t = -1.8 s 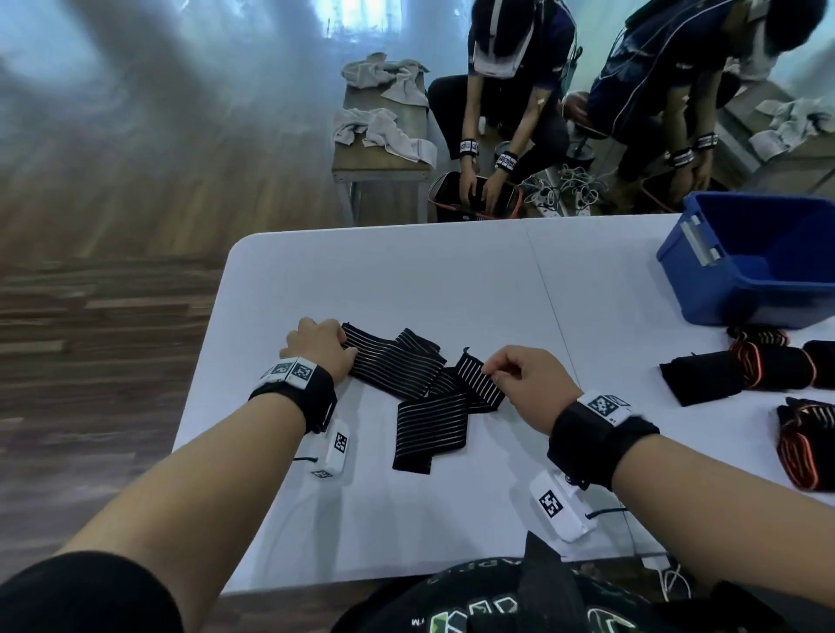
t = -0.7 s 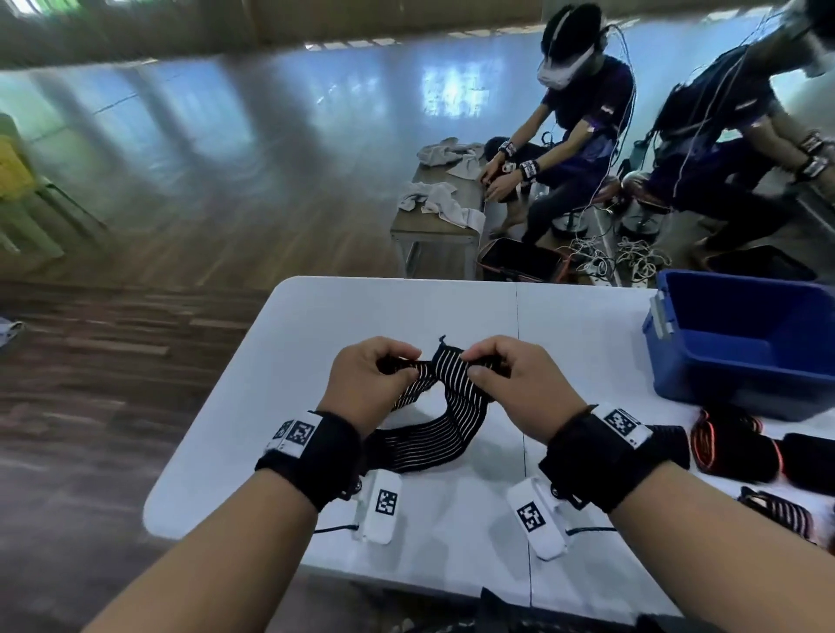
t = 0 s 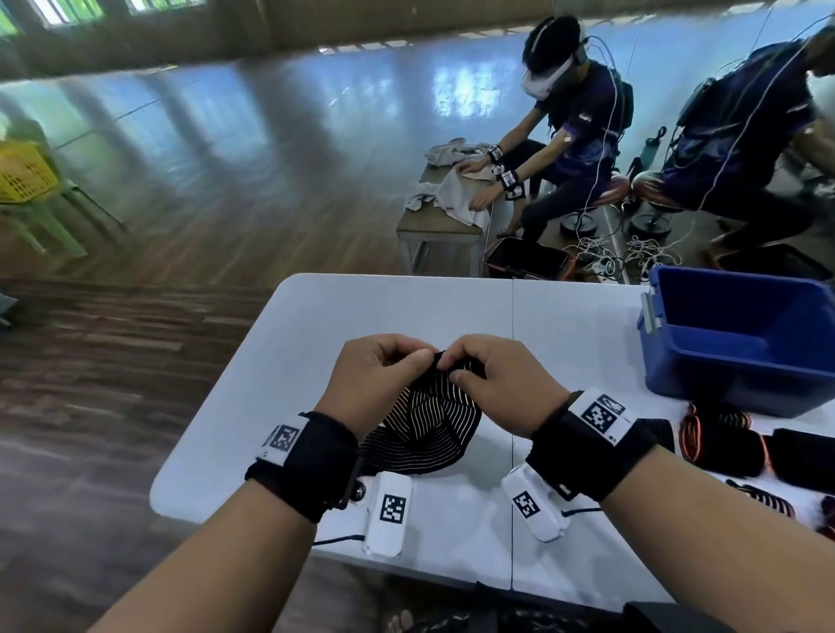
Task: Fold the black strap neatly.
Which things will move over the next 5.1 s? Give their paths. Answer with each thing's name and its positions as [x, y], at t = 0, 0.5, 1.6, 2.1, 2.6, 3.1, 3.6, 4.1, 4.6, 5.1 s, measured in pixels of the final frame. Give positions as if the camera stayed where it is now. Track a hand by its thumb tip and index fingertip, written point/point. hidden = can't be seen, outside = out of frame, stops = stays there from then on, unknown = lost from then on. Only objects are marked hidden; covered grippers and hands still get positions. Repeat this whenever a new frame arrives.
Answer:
black striped strap: [425, 420] [419, 410] [458, 337] [464, 370] [471, 430] [472, 417] [470, 416] [464, 422] [463, 430] [462, 429]
left hand: [427, 359]/[435, 353] [405, 351]/[416, 340] [448, 267]/[446, 210] [444, 257]/[438, 218] [448, 335]/[463, 314] [460, 333]/[470, 316] [433, 454]/[436, 454] [431, 490]/[437, 484] [443, 576]/[448, 533] [437, 548]/[448, 525]
right hand: [454, 374]/[439, 370] [441, 360]/[450, 351] [466, 301]/[460, 287] [481, 510]/[456, 478] [494, 515]/[493, 508] [482, 499]/[486, 495] [494, 505]/[488, 496] [481, 512]/[476, 506] [465, 570]/[468, 524] [482, 547]/[473, 528]

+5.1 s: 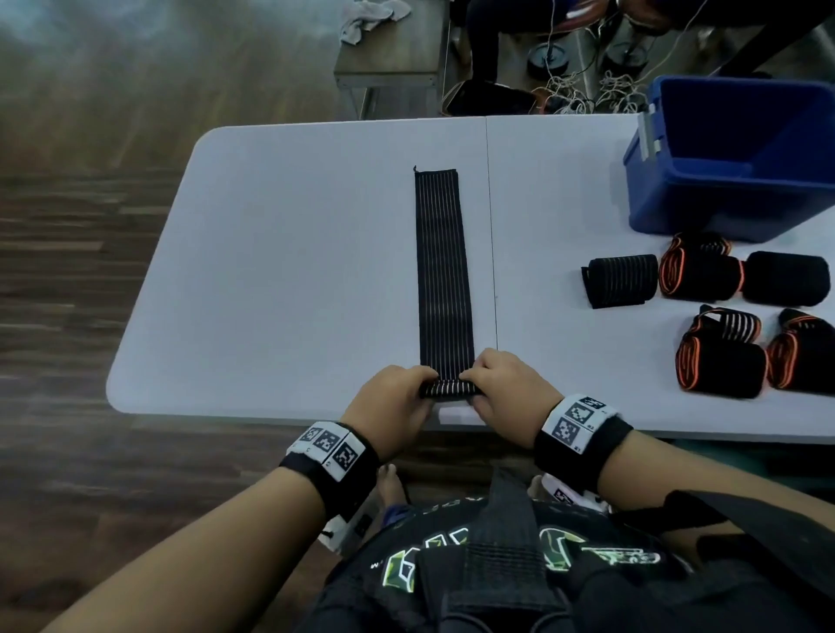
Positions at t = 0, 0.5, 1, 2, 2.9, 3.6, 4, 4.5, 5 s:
left hand: [428, 401]/[436, 380] [427, 370]/[422, 373] [430, 373]/[427, 356] [432, 370]/[430, 344] [426, 336]/[420, 346] [426, 346]/[425, 324] [418, 329]/[404, 358] [427, 339]/[415, 360] [409, 351]/[426, 329]
right hand: [471, 394]/[461, 380] [473, 370]/[480, 352] [467, 360]/[466, 352] [464, 364]/[469, 369] [470, 338]/[485, 363] [466, 353]/[475, 332] [471, 336]/[481, 348] [475, 341]/[486, 346] [463, 349]/[472, 342]

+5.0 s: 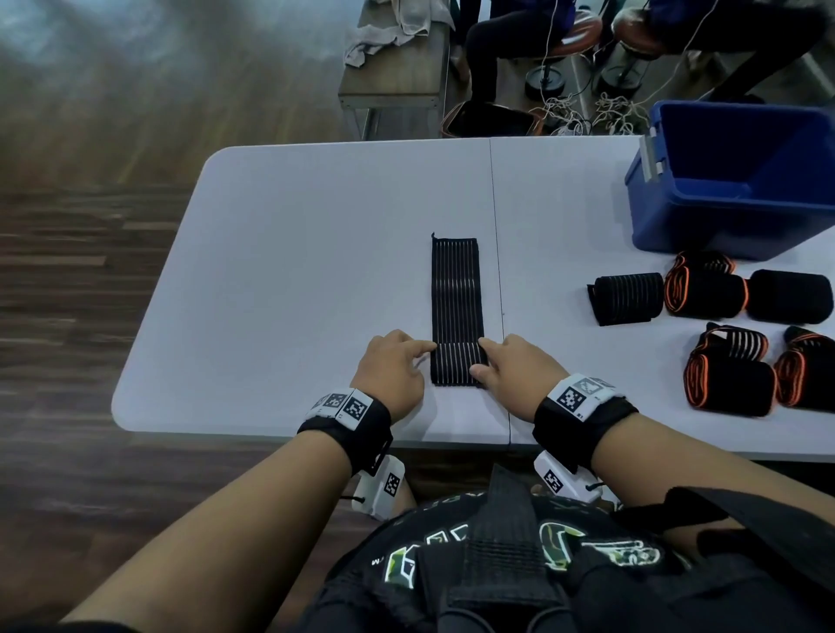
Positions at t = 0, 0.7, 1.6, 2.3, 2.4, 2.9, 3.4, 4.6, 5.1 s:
black striped strap: [457, 315] [446, 322] [451, 326] [442, 336] [441, 335] [439, 340] [439, 355] [622, 368] [635, 370]
left hand: [417, 369]/[434, 346] [439, 348]/[429, 378] [442, 368]/[433, 332] [436, 343]/[415, 359] [436, 344]/[412, 340] [432, 355]/[415, 347] [447, 376]/[434, 334] [587, 360]/[588, 355] [606, 301]/[608, 299]
right hand: [472, 366]/[481, 359] [492, 346]/[499, 371] [488, 363]/[482, 333] [471, 335]/[479, 351] [466, 334]/[478, 350] [456, 340]/[470, 312] [457, 360]/[444, 308] [653, 388]/[663, 376] [815, 412]/[823, 396]

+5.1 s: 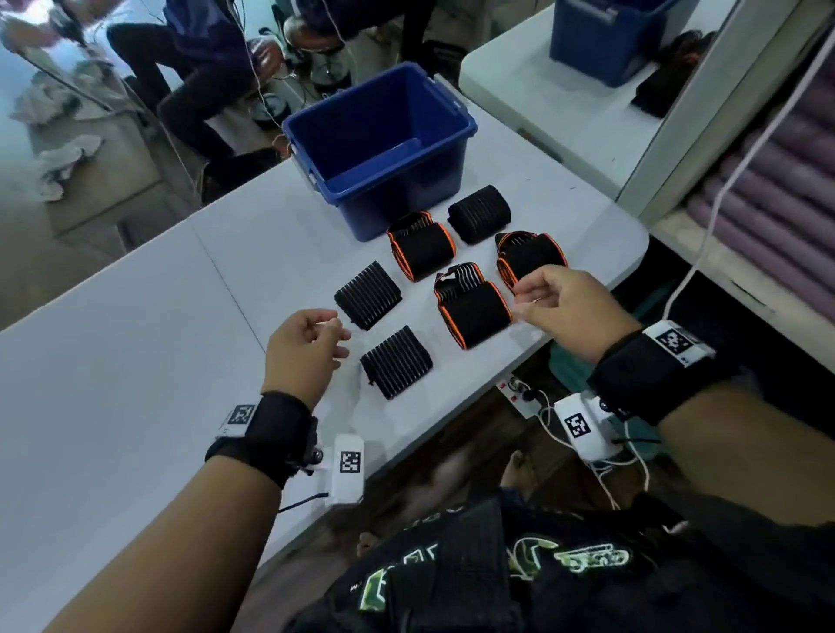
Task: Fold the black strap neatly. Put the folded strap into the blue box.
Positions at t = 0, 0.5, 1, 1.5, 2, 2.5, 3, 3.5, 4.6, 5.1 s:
black wrap with orange trim: [530, 257] [518, 269] [517, 270] [512, 233] [374, 154] [349, 206] [354, 214] [352, 213] stops
left hand: [332, 323]/[335, 318] [332, 194]/[308, 183] [326, 167]/[312, 164] [325, 181]/[319, 159] [342, 210]/[323, 201] [341, 211]/[296, 186] stops
right hand: [516, 309]/[514, 292] [554, 279]/[507, 238] [535, 272]/[500, 247] [518, 236]/[498, 215] [373, 157]/[358, 131] [346, 198]/[331, 192] [358, 214]/[339, 213] [351, 215]/[341, 212] [405, 201]/[396, 186] [434, 258]/[401, 226]

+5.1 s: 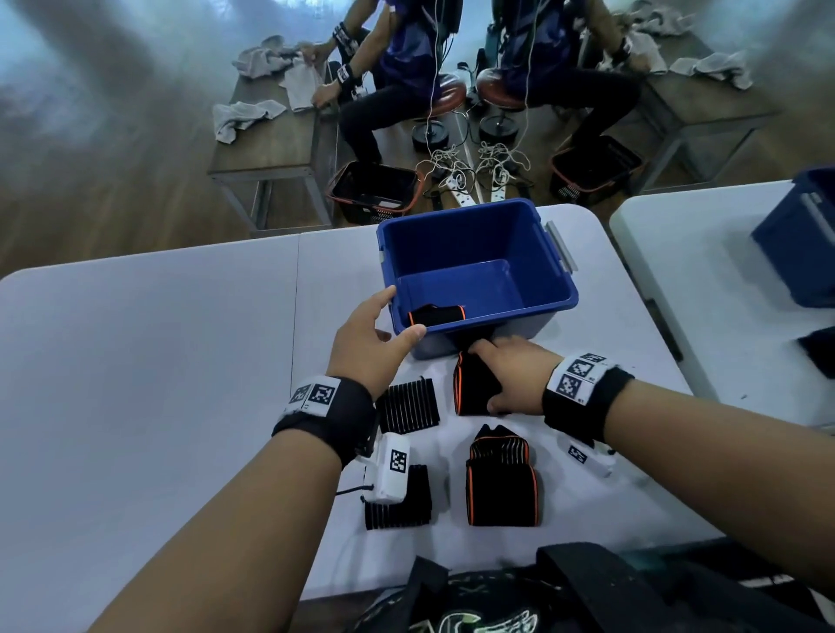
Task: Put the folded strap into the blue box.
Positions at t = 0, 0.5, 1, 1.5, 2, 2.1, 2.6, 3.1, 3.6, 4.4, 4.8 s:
black wrap with orange trim: [480, 382] [478, 379] [478, 293] [432, 282] [430, 289] stops
black striped rolled strap: [558, 382] [558, 382] [558, 382] [558, 382] [558, 382] [558, 382] [558, 382] [558, 382] [558, 389] [558, 316] [491, 267]
right hand: [490, 409]/[475, 353] [487, 400]/[476, 357] [492, 310]/[457, 268] [435, 292]/[421, 270] [431, 299]/[430, 279] [431, 299]/[431, 280] [434, 266]/[410, 238] [579, 360]/[562, 349] [565, 392]/[548, 366] [573, 308]/[543, 290] [495, 248]/[483, 228]

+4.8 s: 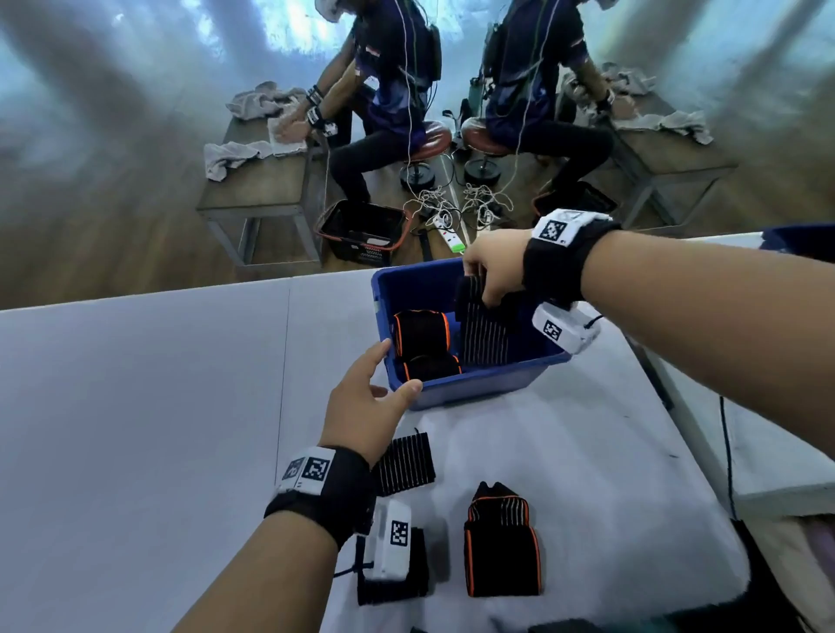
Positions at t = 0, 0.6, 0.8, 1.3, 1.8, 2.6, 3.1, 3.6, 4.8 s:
black striped rolled strap: [485, 320] [479, 355] [483, 361] [482, 366] [493, 385] stops
black wrap with orange trim: [502, 548] [502, 548] [502, 548] [502, 548] [502, 548] [491, 548] [492, 525] [520, 337] [495, 352]
left hand: [414, 378]/[387, 334] [414, 383]/[388, 335] [414, 382]/[387, 335] [414, 382]/[387, 334] [418, 391]/[397, 342] [404, 349]/[406, 314] [401, 345]/[400, 313] stops
right hand: [490, 302]/[477, 282] [483, 350]/[472, 336] [482, 349]/[471, 343] [487, 354]/[473, 348] [490, 340]/[473, 316] [508, 594]/[484, 507] [508, 555]/[487, 496] [531, 360]/[519, 300] [494, 365]/[483, 341]

